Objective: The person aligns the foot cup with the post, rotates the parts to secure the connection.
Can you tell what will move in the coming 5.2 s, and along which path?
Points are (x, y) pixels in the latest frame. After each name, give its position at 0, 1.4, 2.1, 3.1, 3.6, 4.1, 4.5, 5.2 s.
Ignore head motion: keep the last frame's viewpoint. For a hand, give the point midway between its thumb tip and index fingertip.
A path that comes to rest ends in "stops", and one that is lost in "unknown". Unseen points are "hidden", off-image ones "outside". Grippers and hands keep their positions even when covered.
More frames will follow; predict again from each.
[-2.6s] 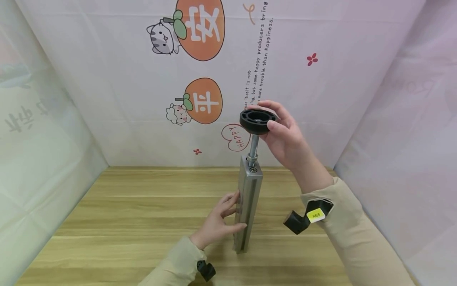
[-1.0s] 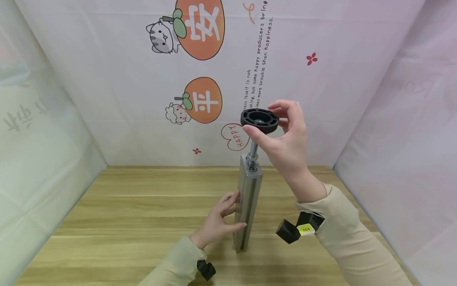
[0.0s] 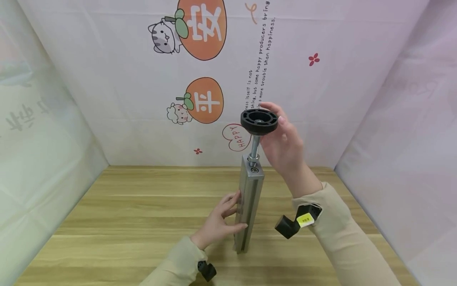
right hand: (273, 111) (272, 112) (271, 117) (257, 127) (257, 126) (252, 125) (255, 123) (274, 102)

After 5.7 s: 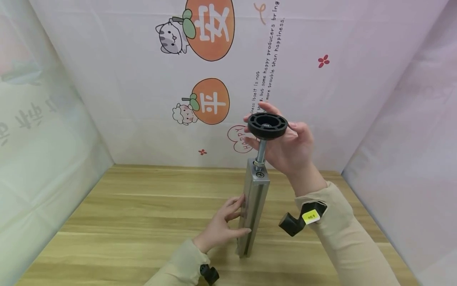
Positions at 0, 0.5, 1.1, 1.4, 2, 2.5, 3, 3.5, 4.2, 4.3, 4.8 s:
right hand: (278, 115) (277, 118) (279, 120) (279, 120) (277, 120) (277, 123) (277, 128) (278, 129) (287, 121) (289, 118) (279, 114)

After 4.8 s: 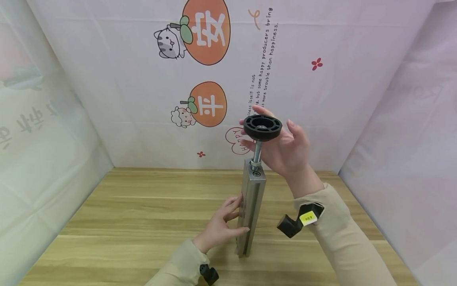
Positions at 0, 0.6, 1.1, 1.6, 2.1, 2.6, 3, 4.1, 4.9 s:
right hand: (272, 115) (270, 119) (272, 123) (271, 122) (273, 127) (269, 129) (265, 130) (275, 115) (266, 119)

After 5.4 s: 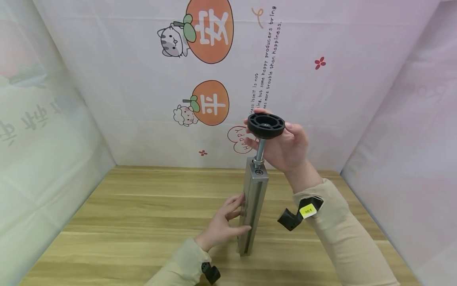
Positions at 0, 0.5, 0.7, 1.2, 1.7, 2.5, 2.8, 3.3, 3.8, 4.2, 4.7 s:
right hand: (273, 119) (272, 119) (273, 120) (274, 121) (274, 124) (269, 128) (269, 124) (285, 116) (277, 112) (274, 111) (275, 118)

